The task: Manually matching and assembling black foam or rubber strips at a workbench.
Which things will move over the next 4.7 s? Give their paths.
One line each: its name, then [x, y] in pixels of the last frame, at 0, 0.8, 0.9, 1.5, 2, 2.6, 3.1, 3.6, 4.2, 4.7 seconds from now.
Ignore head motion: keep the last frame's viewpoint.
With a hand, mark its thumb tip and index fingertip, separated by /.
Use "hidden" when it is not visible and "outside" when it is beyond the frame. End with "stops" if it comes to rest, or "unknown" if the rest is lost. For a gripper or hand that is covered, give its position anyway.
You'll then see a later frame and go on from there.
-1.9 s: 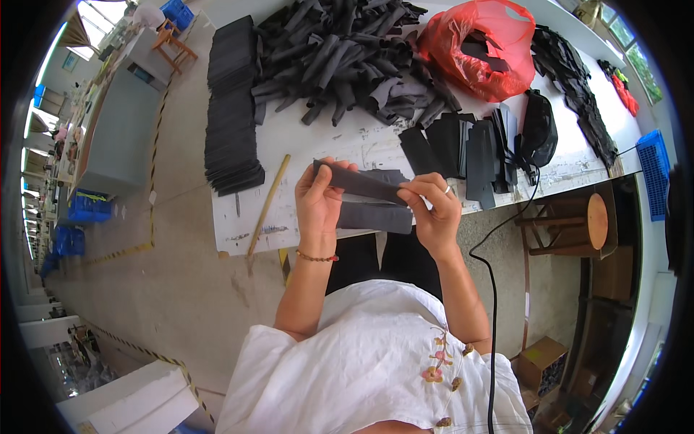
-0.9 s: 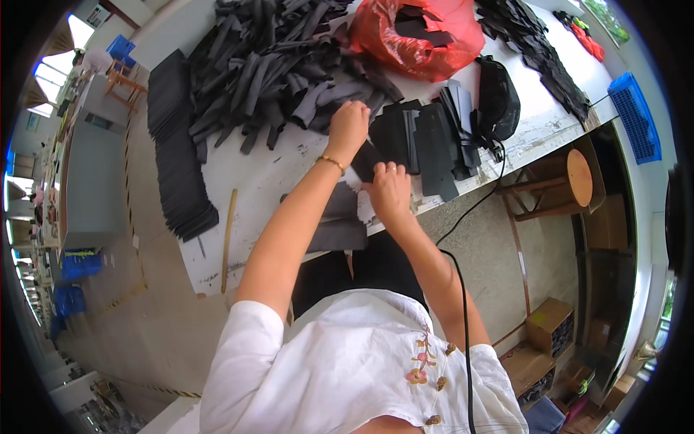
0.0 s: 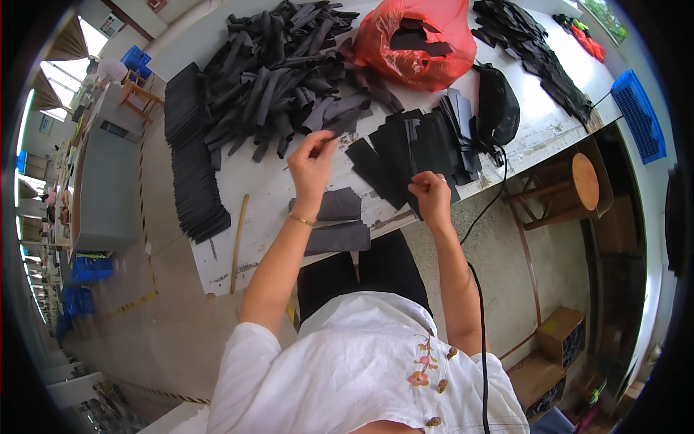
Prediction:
dark gray fabric sleeve: [338, 127] [301, 178] [299, 177] [305, 181] [382, 178] [348, 169] [340, 180] [299, 183] [304, 192] [308, 196]
flat black insert strip: [416, 187] [386, 173] [386, 170] [387, 179] [423, 162] [407, 197] [387, 193] [358, 208] [350, 203] hidden
left hand: [335, 142]/[332, 139] [297, 180]/[296, 176] [296, 178]/[297, 175] [308, 179]/[309, 170] [391, 175]/[395, 172] [352, 165]/[360, 164] [343, 177]/[350, 169] [335, 180]/[349, 174] [319, 181]/[335, 174] [309, 186]/[328, 176]
right hand: [412, 185]/[416, 177] [385, 187]/[398, 169] [387, 186]/[398, 166] [394, 190]/[395, 179] [429, 165]/[431, 161] [404, 214]/[414, 186] [393, 203]/[392, 185] [363, 226]/[368, 204] [357, 217]/[360, 210] [351, 214]/[353, 210]

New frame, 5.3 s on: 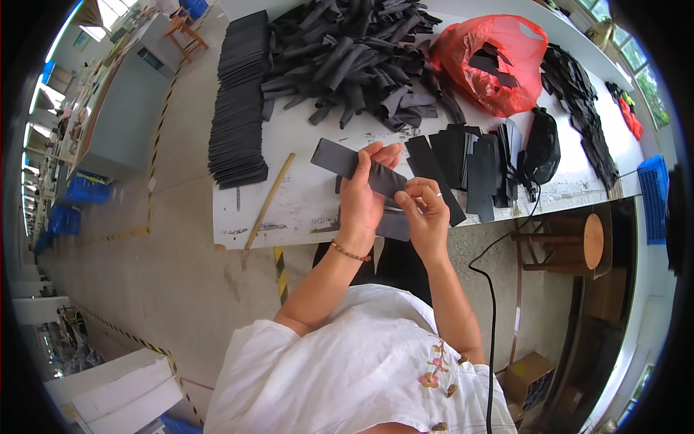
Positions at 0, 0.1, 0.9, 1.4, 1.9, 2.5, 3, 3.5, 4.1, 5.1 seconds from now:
dark gray fabric sleeve: [359, 167] [365, 169] [370, 188] [375, 219] [381, 224] stops
dark gray fabric sleeve: hidden hidden hidden hidden hidden [352, 109] [368, 129] [355, 134] [365, 141] [347, 148]
flat black insert strip: hidden hidden hidden hidden [422, 167] [422, 167] [428, 178] [466, 169] [410, 185] [397, 186]
left hand: [363, 151]/[383, 146] [370, 154]/[390, 147] [332, 161]/[339, 155] [345, 195]/[343, 192] [329, 108]/[326, 113] [348, 101]/[348, 106] [367, 137]/[374, 136] [365, 140]/[369, 133] [373, 141]/[379, 139] [386, 155]/[397, 148]
right hand: [399, 195]/[406, 193] [408, 187]/[407, 186] [403, 191]/[408, 189] [404, 214]/[410, 215] [426, 202]/[437, 189] [425, 200]/[435, 191] [436, 200]/[438, 195] [461, 186]/[462, 177] [410, 201]/[425, 179] [403, 209]/[415, 184]

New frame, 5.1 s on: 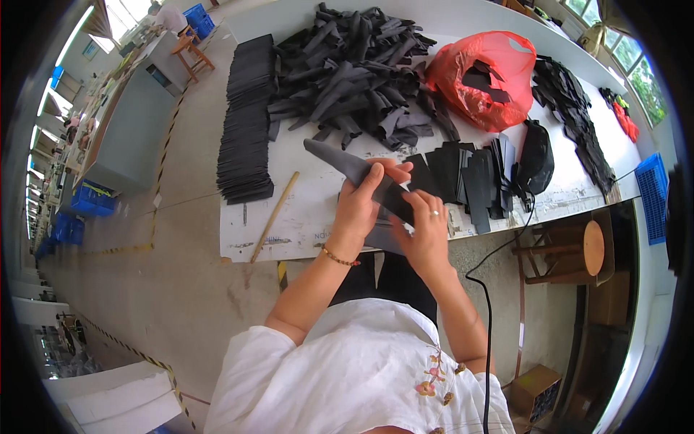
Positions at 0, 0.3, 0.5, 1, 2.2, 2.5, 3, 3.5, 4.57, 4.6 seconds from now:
dark gray fabric sleeve: [345, 163] [338, 169] [346, 177] [345, 183] [355, 183] [359, 195] [368, 206] [369, 239] [384, 234] [384, 234]
left hand: [380, 169]/[390, 162] [381, 174]/[397, 171] [385, 178]/[401, 173] [369, 173]/[389, 167] [343, 168]/[362, 156] [331, 178]/[337, 173] [331, 181]/[342, 178] [350, 223]/[349, 217] [353, 148]/[352, 144] [355, 152]/[354, 147]
right hand: [399, 220]/[409, 195] [402, 219]/[408, 202] [397, 218]/[402, 203] [398, 213]/[401, 208] [393, 194]/[397, 190] [398, 203]/[403, 200] [407, 205]/[410, 205] [404, 236]/[408, 236] [445, 206]/[453, 204] [443, 207]/[452, 205]

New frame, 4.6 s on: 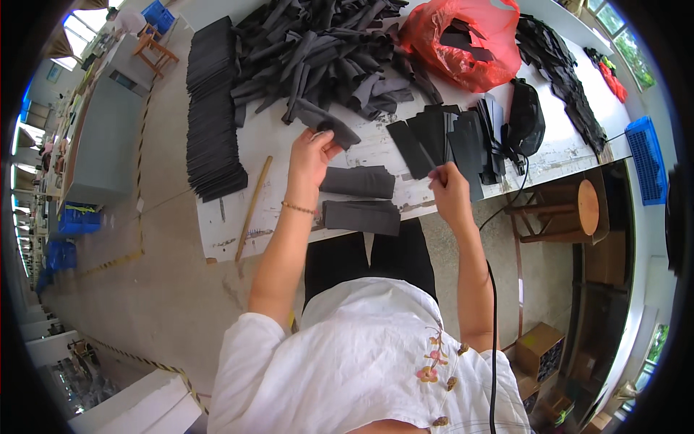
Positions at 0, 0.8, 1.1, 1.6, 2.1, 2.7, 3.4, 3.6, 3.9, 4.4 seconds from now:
dark gray fabric sleeve: [329, 124] [354, 122] [361, 130] [326, 144] [287, 157] [279, 168] [283, 190] [278, 190] [276, 193] [301, 187]
flat black insert strip: [435, 161] [398, 150] [403, 148] [384, 164] [372, 169] [374, 168] hidden hidden hidden hidden
left hand: [326, 129]/[324, 124] [346, 123]/[349, 116] [358, 133]/[358, 121] [363, 131]/[373, 121] [347, 141]/[364, 138] [342, 140]/[357, 137] [337, 148]/[356, 139] [335, 148]/[354, 139] [333, 151]/[352, 141] [324, 146]/[346, 134]
right hand: [428, 177]/[437, 175] [405, 166]/[411, 146] [409, 161]/[413, 146] [383, 176]/[397, 145] [385, 195]/[391, 177] [389, 189]/[393, 179] [381, 186]/[386, 182] [377, 187]/[383, 182] [376, 188]/[380, 182] [373, 180]/[379, 183]

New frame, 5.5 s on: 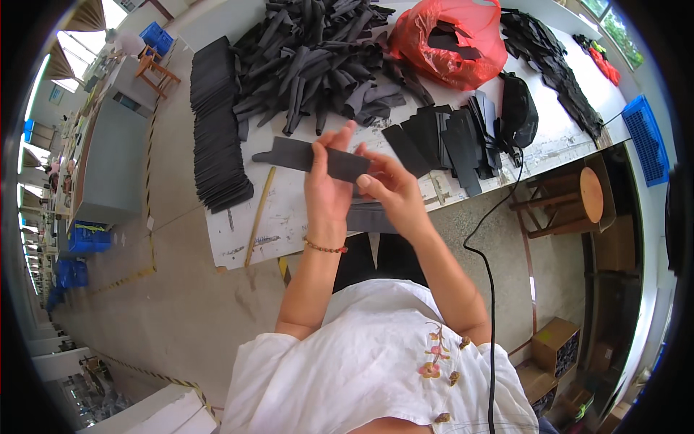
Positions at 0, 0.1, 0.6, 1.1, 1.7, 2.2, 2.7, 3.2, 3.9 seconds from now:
dark gray fabric sleeve: [321, 159] [314, 161] [319, 182] [333, 188] stops
dark gray fabric sleeve: [262, 157] [262, 157] [262, 157] [262, 157] [286, 153] [280, 151] [287, 166] [305, 167] [273, 173]
flat black insert strip: hidden hidden hidden hidden [419, 136] [425, 133] [360, 183] [347, 178] [349, 188]
left hand: [310, 145]/[330, 132] [309, 151]/[331, 136] [321, 173]/[325, 173] [319, 178]/[327, 183] [285, 152]/[279, 162] [287, 155]/[286, 153] [295, 151]/[299, 150] [314, 153]/[315, 154] [326, 161]/[337, 149]
right hand: [367, 179]/[366, 163] [369, 177]/[365, 164] [396, 174]/[392, 163] [390, 178]/[392, 176] [410, 154]/[414, 151] [418, 150]/[419, 143] [372, 195]/[374, 173] [364, 188]/[354, 172] [361, 207]/[360, 180]

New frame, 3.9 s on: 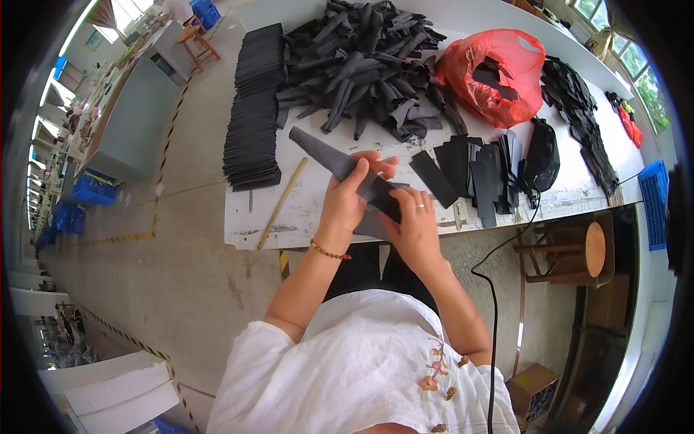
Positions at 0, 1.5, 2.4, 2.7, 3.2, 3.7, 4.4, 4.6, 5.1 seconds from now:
dark gray fabric sleeve: [331, 158] [350, 172] [357, 171] [364, 185] [369, 187] [376, 184] [383, 193] stops
left hand: [367, 163]/[378, 154] [365, 161]/[380, 155] [343, 158]/[360, 144] [331, 161]/[340, 155] [337, 164]/[346, 157] [347, 175]/[349, 177] [354, 185]/[349, 184] [341, 164]/[336, 164] [334, 109]/[328, 107]
right hand: [387, 214]/[393, 189] [396, 203]/[402, 197] [396, 181]/[395, 179] [401, 191]/[406, 190] [402, 203]/[404, 200] [407, 212]/[414, 194] [416, 198]/[419, 195] [423, 197]/[433, 192] [429, 193]/[434, 187]

